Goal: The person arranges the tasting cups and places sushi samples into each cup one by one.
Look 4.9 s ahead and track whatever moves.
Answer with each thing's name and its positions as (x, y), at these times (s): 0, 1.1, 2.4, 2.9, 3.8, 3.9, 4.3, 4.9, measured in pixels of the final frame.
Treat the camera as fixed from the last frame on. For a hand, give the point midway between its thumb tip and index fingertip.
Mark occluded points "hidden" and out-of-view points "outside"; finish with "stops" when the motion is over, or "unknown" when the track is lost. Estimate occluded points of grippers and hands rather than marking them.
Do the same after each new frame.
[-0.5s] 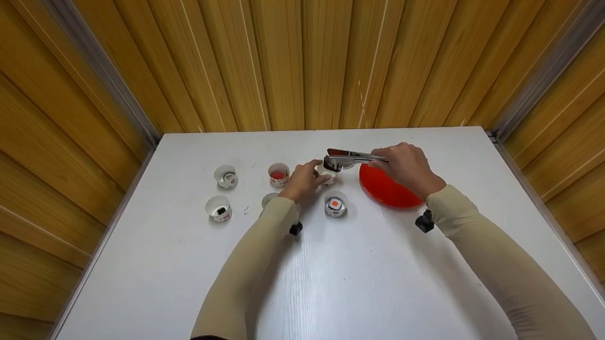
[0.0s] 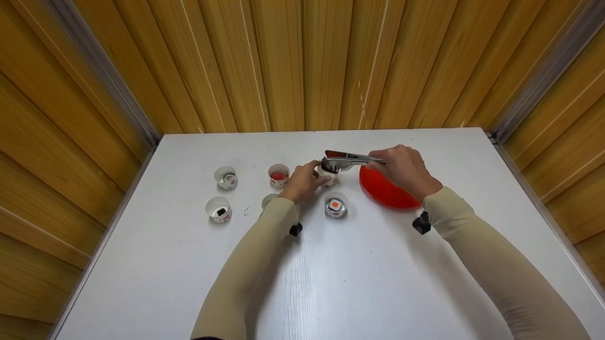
metal tongs: (357, 159) (357, 160) (373, 161) (392, 167) (423, 182) (425, 183) (426, 185) (426, 187)
right hand: (373, 166) (372, 168) (390, 169) (412, 175) (441, 193) (441, 195) (443, 200) (443, 206)

